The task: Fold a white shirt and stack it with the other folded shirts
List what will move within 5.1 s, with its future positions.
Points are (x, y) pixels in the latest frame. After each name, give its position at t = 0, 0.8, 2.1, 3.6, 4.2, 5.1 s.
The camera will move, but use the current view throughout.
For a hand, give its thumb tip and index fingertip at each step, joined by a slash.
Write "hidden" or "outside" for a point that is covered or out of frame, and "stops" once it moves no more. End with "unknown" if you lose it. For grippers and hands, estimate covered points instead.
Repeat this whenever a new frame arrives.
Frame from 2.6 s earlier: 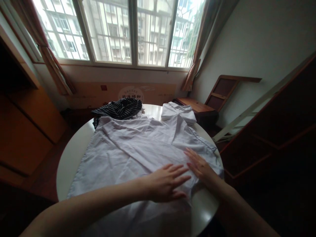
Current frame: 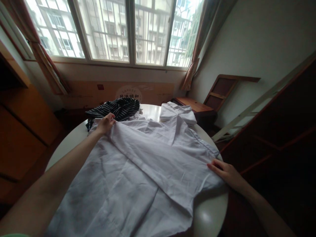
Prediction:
white long-sleeved shirt: (138, 170) (141, 174) (139, 180) (135, 170) (141, 166) (143, 166)
left hand: (114, 121)/(114, 117) (134, 137)/(132, 128) outside (55, 179)/(62, 174) (67, 186)/(67, 173) (70, 182)/(69, 172)
right hand: (207, 164)/(212, 171) (182, 185)/(177, 169) outside/(176, 210) (196, 170)/(193, 174) (213, 163)/(212, 168) (221, 172)/(224, 173)

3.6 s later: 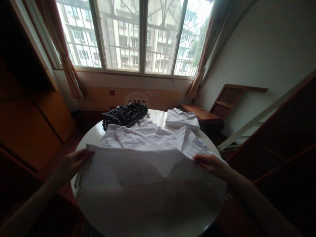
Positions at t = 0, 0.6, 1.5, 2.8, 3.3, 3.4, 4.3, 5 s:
left hand: (92, 158)/(93, 157) (97, 166)/(94, 158) (97, 164)/(95, 157) (141, 165)/(140, 153) (121, 162)/(119, 152) (120, 162)/(118, 151) (120, 162)/(118, 151) (118, 161)/(115, 151)
right hand: (195, 162)/(193, 166) (211, 160)/(211, 165) (218, 168)/(221, 171) (156, 173)/(155, 159) (176, 171)/(173, 157) (181, 170)/(178, 157) (197, 163)/(196, 154) (197, 163)/(196, 154)

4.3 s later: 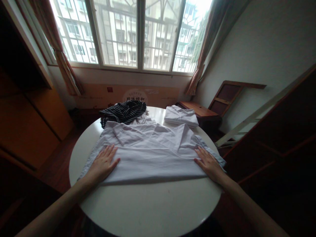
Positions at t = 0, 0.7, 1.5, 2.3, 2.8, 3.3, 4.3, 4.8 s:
left hand: (118, 159)/(117, 148) (117, 158)/(114, 148) (126, 125)/(127, 123) (125, 126)/(123, 126) (118, 137)/(116, 138) (118, 142)/(120, 139) (113, 152)/(120, 150) (109, 153)/(115, 143)
right hand: (195, 159)/(194, 150) (195, 159)/(194, 150) (172, 129)/(171, 125) (167, 129)/(166, 129) (175, 136)/(172, 136) (172, 142)/(167, 141) (174, 147)/(169, 147) (178, 149)/(171, 146)

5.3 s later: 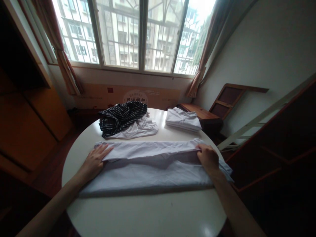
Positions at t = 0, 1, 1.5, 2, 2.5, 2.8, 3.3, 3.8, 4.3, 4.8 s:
left hand: (105, 158)/(112, 147) (100, 139)/(97, 143) (102, 141)/(99, 145) (98, 139)/(97, 143) (98, 139)/(97, 143) (97, 138)/(97, 143) (102, 140)/(100, 142) (102, 140)/(99, 141) (109, 167)/(115, 155) (99, 166)/(105, 158)
right hand: (200, 152)/(196, 149) (201, 139)/(201, 142) (200, 140)/(199, 143) (204, 139)/(202, 142) (200, 138)/(200, 142) (201, 138)/(200, 142) (199, 139)/(199, 142) (200, 138)/(203, 139) (170, 161)/(164, 158) (171, 163)/(166, 162)

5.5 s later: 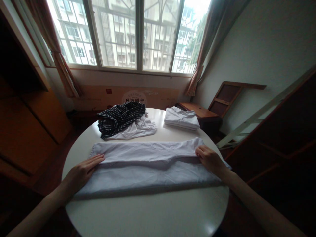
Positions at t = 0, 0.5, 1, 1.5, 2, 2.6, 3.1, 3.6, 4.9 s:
left hand: (98, 167)/(105, 159) (98, 167)/(104, 159) (133, 149)/(136, 143) (140, 155)/(136, 145) (113, 153)/(109, 144) (110, 153)/(105, 144) (110, 153)/(104, 145) (110, 153)/(105, 144) (98, 163)/(107, 155)
right hand: (202, 154)/(198, 157) (204, 153)/(199, 157) (168, 146)/(164, 148) (153, 155)/(152, 146) (178, 150)/(179, 143) (192, 146)/(191, 142) (196, 139)/(192, 140) (213, 135)/(209, 135) (187, 158)/(181, 154)

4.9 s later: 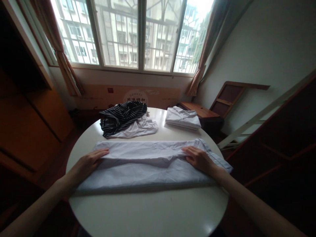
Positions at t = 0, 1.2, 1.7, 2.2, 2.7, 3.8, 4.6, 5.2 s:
white long-sleeved shirt: (151, 165) (149, 158) (150, 163) stops
left hand: (101, 160)/(109, 152) (107, 125)/(110, 123) (98, 152)/(102, 147) (94, 152)/(98, 148) (94, 148)/(101, 143) (113, 147)/(112, 140) stops
right hand: (188, 157)/(181, 153) (187, 129)/(185, 129) (199, 149)/(194, 147) (203, 147)/(200, 147) (204, 141)/(197, 141) (175, 146)/(173, 140) unknown

